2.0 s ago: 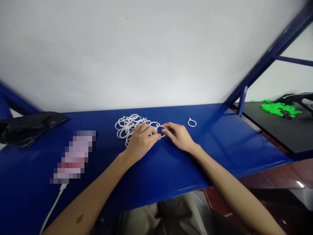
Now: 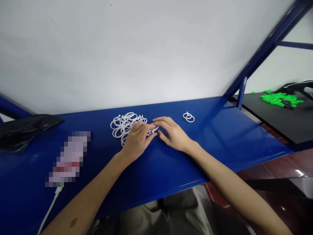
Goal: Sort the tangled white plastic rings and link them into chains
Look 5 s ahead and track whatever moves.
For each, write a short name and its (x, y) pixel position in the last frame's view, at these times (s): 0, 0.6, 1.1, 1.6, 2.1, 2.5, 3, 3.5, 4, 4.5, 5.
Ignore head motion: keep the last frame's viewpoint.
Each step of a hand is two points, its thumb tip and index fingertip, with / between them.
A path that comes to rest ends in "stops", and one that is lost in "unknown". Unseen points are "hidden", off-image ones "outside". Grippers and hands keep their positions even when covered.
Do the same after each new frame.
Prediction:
white plastic ring: (154, 131) (155, 133) (157, 130) (157, 140) (183, 115) (181, 117) (182, 117) (182, 117) hidden hidden hidden
white plastic ring: hidden hidden hidden hidden (148, 129) (153, 127) (158, 132) (156, 139) (176, 118) (180, 117) (178, 117)
white plastic ring: hidden hidden hidden hidden hidden hidden hidden hidden hidden (151, 131) (157, 129)
left hand: (155, 132)/(156, 128) (154, 131)/(151, 132) (155, 130)/(150, 130) (155, 132)/(149, 135) (149, 131)/(148, 133) (152, 130)/(151, 132) (153, 130)/(154, 123) (151, 128)/(152, 131) (151, 132)/(148, 130) (152, 132)/(151, 135) (157, 134)/(157, 135)
right hand: (160, 130)/(152, 125) (158, 129)/(152, 128) (160, 128)/(153, 126) (159, 136)/(149, 136) (185, 111)/(182, 110) (178, 110)/(177, 113) (160, 126)/(157, 126) (155, 134)/(157, 136) (177, 113)/(174, 114) (188, 113)/(186, 113) (157, 129)/(156, 126)

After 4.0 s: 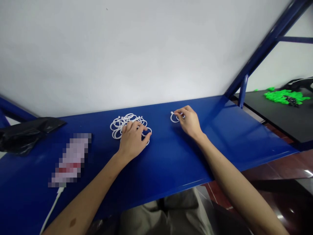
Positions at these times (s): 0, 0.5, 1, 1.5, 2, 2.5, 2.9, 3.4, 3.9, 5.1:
white plastic ring: hidden (150, 131) (156, 130) (155, 139) (171, 120) (181, 120) (182, 121) (182, 121) (182, 121) hidden
white plastic ring: hidden hidden hidden hidden (145, 123) (147, 124) (153, 123) (161, 139) (164, 145) (179, 120)
left hand: (151, 132)/(147, 130) (151, 133)/(150, 135) (155, 134)/(156, 135) (151, 128)/(150, 133) (150, 131)/(144, 124) (146, 127)/(145, 127) (151, 129)/(152, 129) (157, 135)/(157, 130) (158, 135)/(157, 140) (145, 130)/(145, 131)
right hand: (176, 113)/(174, 114) (187, 112)/(185, 113) (156, 129)/(155, 126) (154, 133)/(154, 137) (172, 115)/(169, 115) (185, 114)/(185, 115) (178, 115)/(177, 117) (160, 134)/(160, 136) (162, 142)/(160, 143) (178, 116)/(178, 118)

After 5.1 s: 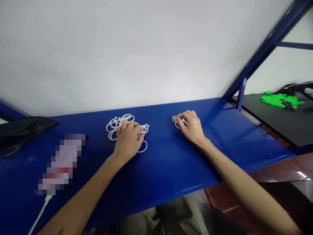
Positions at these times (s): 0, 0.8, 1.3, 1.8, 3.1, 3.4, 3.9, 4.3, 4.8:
white plastic ring: hidden (168, 128) (159, 147) (157, 146) (179, 117) (177, 114) stops
white plastic ring: (142, 146) (152, 144) (150, 145) (150, 145) (153, 145) (153, 139) (152, 138) (155, 140) (157, 147)
left hand: (143, 132)/(143, 133) (157, 150)/(156, 141) (156, 139)/(155, 141) (157, 138)/(155, 134) (156, 147)/(159, 142) (155, 141)/(159, 140) (158, 136)/(152, 138) (158, 139)/(153, 141) (159, 140)/(153, 145)
right hand: (177, 118)/(176, 120) (171, 125)/(170, 126) (159, 142)/(161, 144) (158, 140)/(165, 144) (185, 112)/(184, 114) (176, 119)/(174, 121) (157, 144)/(158, 142) (159, 143)/(157, 145) (161, 146)/(158, 148)

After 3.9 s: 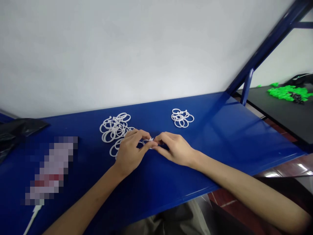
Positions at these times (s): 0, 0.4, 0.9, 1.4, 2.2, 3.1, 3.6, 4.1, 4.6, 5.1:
white plastic ring: (149, 141) (152, 143) (153, 151) (153, 145) (185, 112) stops
white plastic ring: hidden hidden hidden hidden (139, 147) (139, 147) (139, 147) (149, 148) (157, 147) (157, 156)
left hand: (155, 138)/(149, 140) (156, 141)/(151, 143) (157, 142)/(150, 148) (152, 138)/(154, 139) (133, 142)/(143, 136) (119, 123)/(107, 117) (127, 130)/(132, 128) (149, 140)/(150, 142) (153, 141)/(152, 141) (154, 143)/(158, 148)
right hand: (155, 146)/(156, 144) (156, 146)/(155, 147) (159, 150)/(156, 151) (159, 143)/(153, 140) (189, 110)/(189, 111) (191, 106)/(191, 108) (187, 109)/(185, 110) (154, 148)/(154, 141) (156, 142)/(154, 140) (159, 150)/(159, 155)

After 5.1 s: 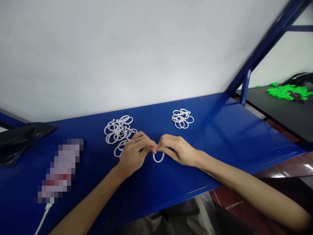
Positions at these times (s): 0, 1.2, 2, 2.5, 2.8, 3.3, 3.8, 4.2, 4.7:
white plastic ring: (158, 155) (190, 114) (189, 114) (189, 114) (189, 114) (189, 114) (189, 114) (189, 114) hidden
white plastic ring: hidden hidden (149, 139) (154, 142) (157, 137) (161, 139) (158, 150) (158, 158) (166, 130)
white plastic ring: hidden hidden (146, 148) (152, 144) (154, 145) (148, 147) stops
left hand: (155, 144)/(159, 148) (128, 136)/(137, 132) (145, 134)/(146, 132) (155, 142)/(155, 132) (154, 143)/(155, 134) (153, 140)/(154, 139) (156, 142)/(154, 142) (159, 147)/(155, 153) (154, 141)/(153, 135)
right hand: (160, 150)/(160, 155) (197, 116)/(193, 114) (163, 138)/(161, 133) (158, 142)/(160, 142) (160, 139)/(162, 137) (160, 142)/(161, 140) (159, 144)/(158, 143) (161, 154)/(159, 156) (173, 127)/(171, 127)

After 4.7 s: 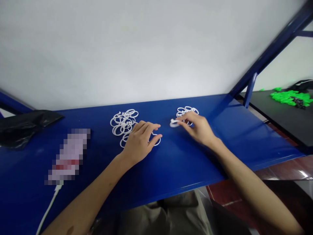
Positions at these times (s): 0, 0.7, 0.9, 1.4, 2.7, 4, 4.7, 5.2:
white plastic ring: (174, 123) (195, 116) (196, 116) (198, 116) hidden hidden hidden hidden
white plastic ring: (156, 140) (155, 139) (158, 137) (167, 142) (194, 114) hidden hidden hidden
white plastic ring: hidden hidden hidden hidden hidden (138, 122) (166, 140) (165, 141)
left hand: (160, 134)/(160, 128) (158, 143)/(154, 133) (161, 142)/(158, 129) (165, 140)/(163, 136) (132, 120)/(133, 121) (138, 119)/(140, 114) (164, 135)/(161, 135) (166, 134)/(157, 140)
right hand: (180, 122)/(177, 122) (195, 120)/(198, 117) (190, 114)/(194, 113) (167, 136)/(166, 136) (198, 114)/(196, 114) (175, 126)/(173, 129) (167, 135)/(163, 134) (167, 137)/(161, 137)

